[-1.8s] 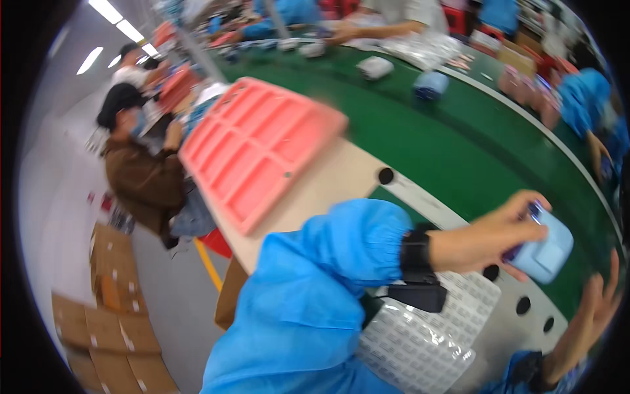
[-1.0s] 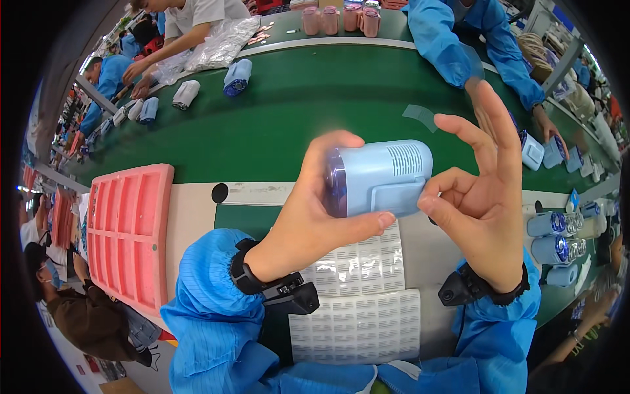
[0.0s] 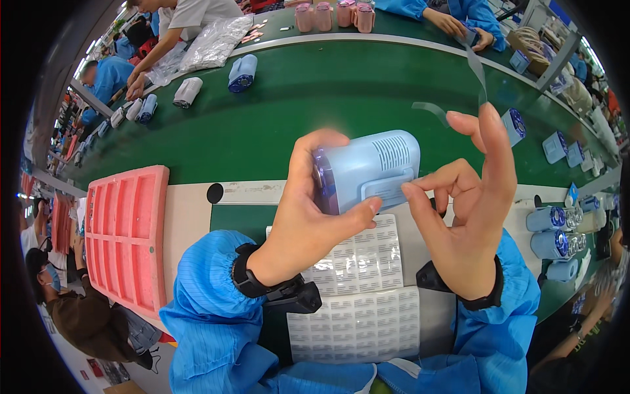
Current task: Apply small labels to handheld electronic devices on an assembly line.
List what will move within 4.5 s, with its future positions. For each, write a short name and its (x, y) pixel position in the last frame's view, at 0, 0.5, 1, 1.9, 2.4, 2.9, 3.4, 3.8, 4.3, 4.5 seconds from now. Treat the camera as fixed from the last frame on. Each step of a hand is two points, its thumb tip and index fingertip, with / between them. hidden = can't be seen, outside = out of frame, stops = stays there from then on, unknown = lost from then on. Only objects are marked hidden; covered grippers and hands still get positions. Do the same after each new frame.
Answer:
light blue handheld device: (367, 172) (407, 155) (451, 124) (507, 142) stops
light blue handheld device: (242, 73) (242, 73) (247, 68) (360, 182) (326, 197) (299, 202) (301, 202) (421, 133) (471, 133) (471, 133)
white handheld device: (188, 92) (188, 92) (188, 92) (188, 92) (188, 92) (188, 92) (188, 92) (188, 92) (230, 78) (280, 150)
small clear label: (388, 191) (410, 162) hidden hidden hidden hidden hidden hidden hidden hidden
small clear label: (431, 111) hidden hidden (395, 202) (362, 214) (332, 224) (327, 223) hidden hidden hidden
small clear label: (477, 74) (469, 57) (465, 63) (453, 81) (418, 96) (396, 134) (396, 120) (396, 114) (395, 109) (355, 202)
left hand: (371, 202)/(339, 136) (357, 134)/(336, 107) (255, 65)/(238, 62) (375, 215)/(339, 123) (354, 227)/(316, 140) (325, 231)/(281, 147) (307, 226)/(282, 144) (212, 87)/(189, 67) (206, 71)/(239, 68) (231, 105)/(286, 109)
right hand: (420, 191)/(475, 96) (423, 156)/(467, 76) (465, 109)/(501, 93) (420, 202)/(468, 94) (390, 218)/(439, 110) (366, 224)/(406, 164) (331, 219)/(378, 89) (427, 129)/(454, 92) (418, 126)/(412, 110) (385, 198)/(382, 183)

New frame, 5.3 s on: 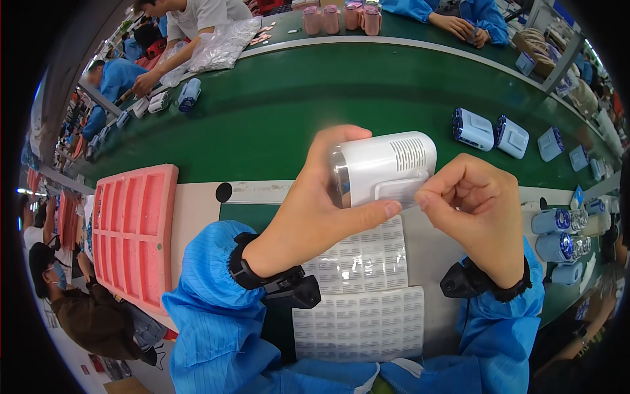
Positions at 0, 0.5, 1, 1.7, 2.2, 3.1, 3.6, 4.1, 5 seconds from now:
white handheld device: (383, 171) (381, 169) (396, 156) (486, 134) stops
sheet of printed labels: (352, 258) (352, 258) (352, 258) (352, 258) (374, 273) outside (439, 202) (430, 246) (340, 187)
small clear label: (404, 195) (398, 192) (403, 164) hidden hidden hidden hidden hidden hidden
left hand: (389, 211)/(364, 134) (387, 202)/(361, 133) (370, 179)/(357, 138) (357, 238)/(357, 209) (366, 234)/(368, 199) (398, 205)/(425, 179) (399, 210)/(406, 198) (404, 216)/(402, 210) (336, 219)/(345, 207)
right hand: (421, 200)/(431, 197) (417, 197)/(426, 192) (409, 159)/(404, 128) (401, 227)/(390, 187) (396, 209)/(389, 181) (452, 209)/(448, 175) (434, 212)/(430, 192) (431, 216)/(430, 210) (403, 216)/(402, 210)

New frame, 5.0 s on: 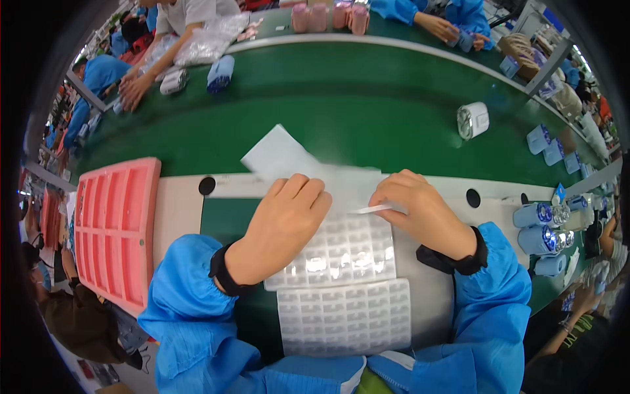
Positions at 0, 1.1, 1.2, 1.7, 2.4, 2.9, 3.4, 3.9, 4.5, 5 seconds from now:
sheet of printed labels: (320, 175) (306, 186) (323, 211) (324, 271) (326, 261) (322, 251) (328, 252) (325, 250) (330, 252) (330, 252)
small clear label: hidden hidden hidden hidden hidden hidden hidden hidden (344, 185) (359, 169)
left hand: (315, 211)/(324, 197) (323, 219)/(340, 191) (327, 232)/(339, 209) (343, 246)/(341, 233) (342, 239)/(337, 233) (338, 229)/(333, 222) (342, 230)/(340, 225) (338, 230)/(336, 224) (343, 230)/(339, 221) (341, 233)/(342, 223)
right hand: (383, 207)/(382, 201) (369, 219)/(365, 210) (370, 233)/(363, 220) (365, 242)/(365, 238) (369, 234)/(366, 234) (376, 217)/(371, 210) (362, 238)/(362, 181) (366, 228)/(366, 175) (368, 231)/(357, 178) (370, 230)/(372, 164)

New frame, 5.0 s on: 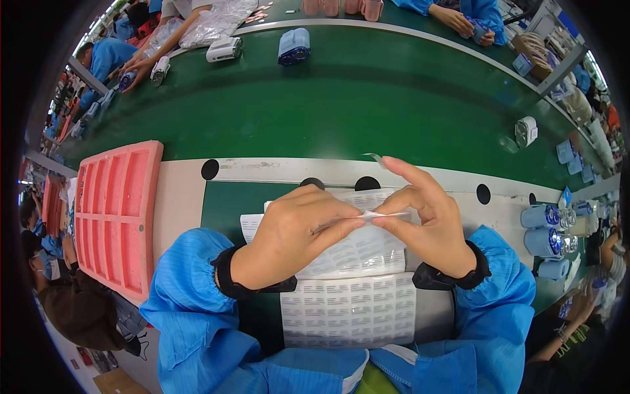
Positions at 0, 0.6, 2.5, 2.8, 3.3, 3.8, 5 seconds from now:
sheet of printed labels: (340, 246) (342, 250) (347, 243) (345, 246) (349, 243) (347, 247) (365, 245)
small clear label: (374, 158) (391, 150) (375, 164) (374, 177) (417, 136) (374, 184) (465, 87)
left hand: (351, 225)/(352, 214) (359, 224)/(366, 210) (361, 232)/(362, 219) (362, 229)/(360, 218) (357, 213)/(351, 212) (357, 213)/(350, 216) (362, 153)/(359, 116)
right hand: (382, 222)/(389, 153) (383, 223)/(403, 151) (382, 235)/(389, 166) (386, 230)/(387, 180) (398, 218)/(419, 150) (393, 215)/(381, 190) (443, 152)/(460, 101)

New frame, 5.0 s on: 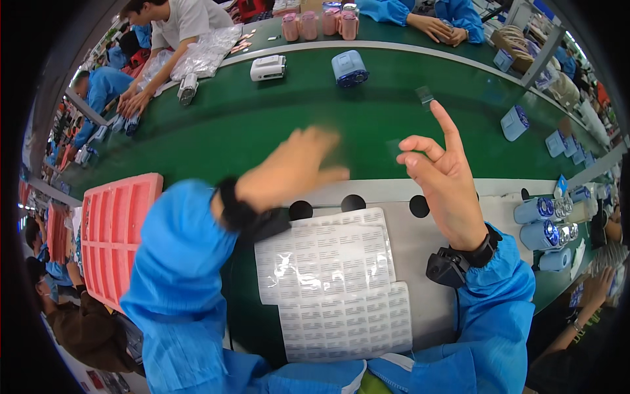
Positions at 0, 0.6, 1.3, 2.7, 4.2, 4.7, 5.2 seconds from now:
light blue handheld device: (349, 68) (331, 64) (378, 204) (371, 201) (423, 118) (428, 116) (428, 116)
white handheld device: (268, 68) (268, 68) (268, 68) (268, 68) (324, 60) (327, 72) (348, 174)
small clear label: (424, 96) (459, 85) (420, 115) (376, 137) hidden (459, 68) (419, 56)
small clear label: (395, 149) (422, 138) (391, 223) (384, 221) hidden hidden hidden
left hand: (338, 174)/(334, 138) (336, 61)/(326, 53) (367, 214)/(364, 167) (374, 233)/(358, 176) (328, 76)/(321, 47) (308, 52)/(328, 59) (322, 162)/(338, 126)
right hand: (408, 163)/(423, 110) (438, 147)/(462, 96) (410, 227)/(436, 117) (404, 225)/(394, 155) (434, 111)/(459, 92) (446, 97)/(470, 72) (363, 213)/(427, 69)

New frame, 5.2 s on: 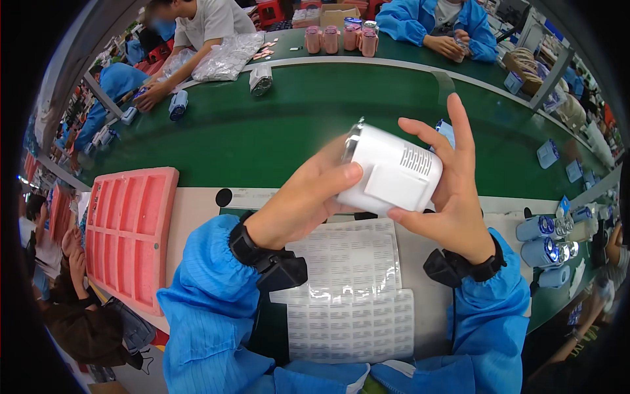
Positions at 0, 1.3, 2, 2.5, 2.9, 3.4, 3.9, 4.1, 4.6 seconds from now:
sheet of printed labels: (340, 261) (340, 261) (340, 261) (340, 261) (329, 258) (319, 250) (287, 238) (289, 235) (298, 237)
white handheld device: (390, 171) (355, 174) (348, 174) (354, 176) (422, 133) (420, 138) stops
small clear label: (444, 86) (383, 200) (373, 201) (372, 202) hidden hidden hidden hidden hidden
left hand: (362, 164)/(370, 138) (367, 214)/(344, 144) (361, 212)/(336, 142) (360, 204)/(343, 146) (333, 249)/(340, 217) (327, 226)/(328, 207) (297, 213)/(296, 204) (299, 213)/(299, 205) (302, 205)/(305, 209)
right hand: (389, 211)/(448, 97) (393, 211)/(401, 207) (383, 204)/(392, 198) (389, 170)/(396, 122) (428, 127)/(437, 113) (347, 226)/(337, 200) (338, 217)/(335, 205) (344, 219)/(339, 207) (339, 227)/(320, 206)

